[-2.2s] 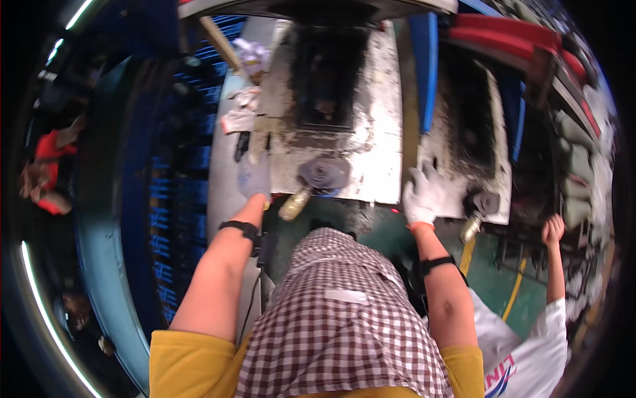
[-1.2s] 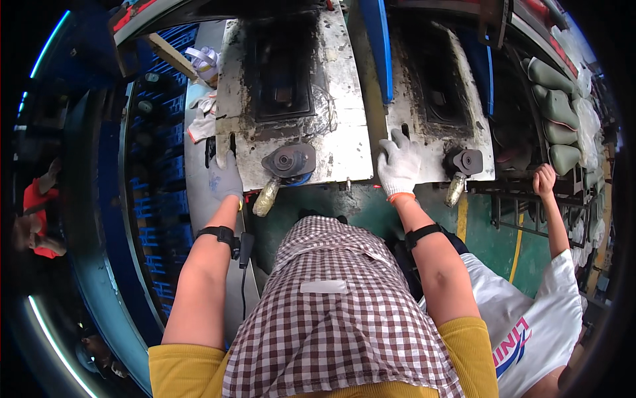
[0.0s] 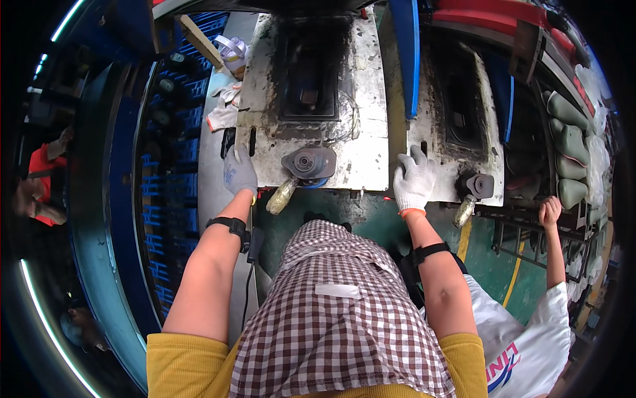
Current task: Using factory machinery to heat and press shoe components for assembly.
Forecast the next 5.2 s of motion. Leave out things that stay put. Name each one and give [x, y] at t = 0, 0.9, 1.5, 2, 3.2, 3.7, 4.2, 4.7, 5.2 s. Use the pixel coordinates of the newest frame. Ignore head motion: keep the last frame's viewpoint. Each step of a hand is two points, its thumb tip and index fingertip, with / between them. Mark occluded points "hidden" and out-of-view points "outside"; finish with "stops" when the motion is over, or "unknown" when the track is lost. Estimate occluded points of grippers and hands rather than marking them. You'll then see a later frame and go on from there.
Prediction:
right hand: [402, 168]/[402, 158] [402, 168]/[403, 158] [403, 168]/[404, 158] [403, 167]/[403, 158] [399, 168]/[399, 158] [386, 168]/[387, 159] [394, 165]/[394, 160] [401, 164]/[401, 157] [455, 110]/[448, 104]

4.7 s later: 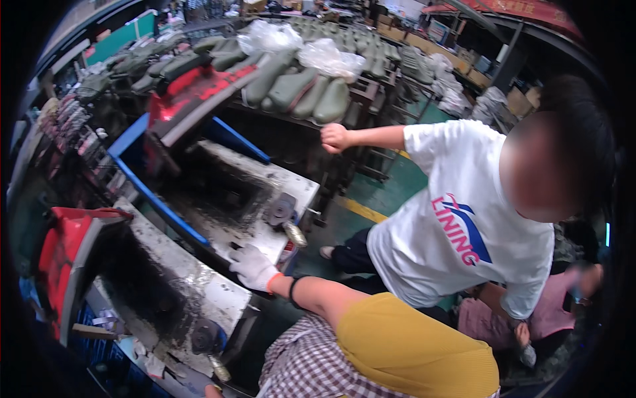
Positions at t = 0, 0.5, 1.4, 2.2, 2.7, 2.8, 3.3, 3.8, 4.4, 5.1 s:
right hand: [241, 273]/[235, 270] [216, 208]/[210, 212] [191, 313]/[187, 314] [190, 260]/[185, 258] [232, 266]/[221, 255] [235, 267]/[224, 255] [246, 268]/[230, 252] stops

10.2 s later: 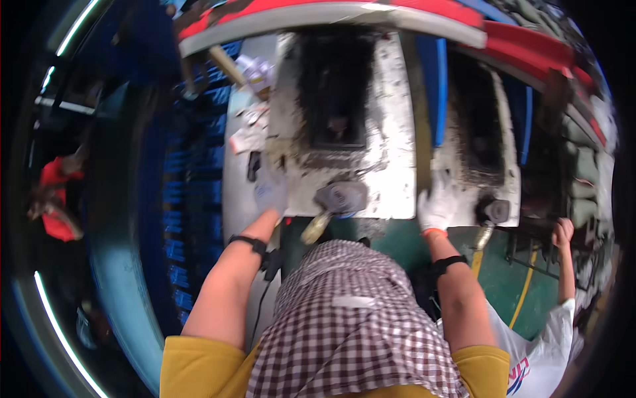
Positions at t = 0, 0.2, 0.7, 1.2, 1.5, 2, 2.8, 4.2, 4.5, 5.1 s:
right hand: [424, 192]/[434, 169] [414, 197]/[424, 174] stops

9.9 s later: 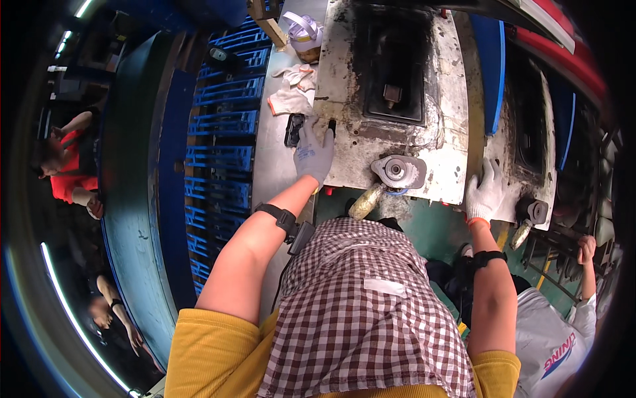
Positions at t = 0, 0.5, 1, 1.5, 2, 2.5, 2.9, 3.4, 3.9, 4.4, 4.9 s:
left hand: [332, 133]/[312, 115] [316, 134]/[304, 118] [328, 124]/[318, 114] [315, 146]/[311, 148] [298, 157]/[297, 166] [294, 160]/[293, 172] [295, 160]/[294, 173] [294, 160]/[293, 173] [295, 161]/[295, 174] [307, 140]/[304, 140] [311, 128]/[298, 113]

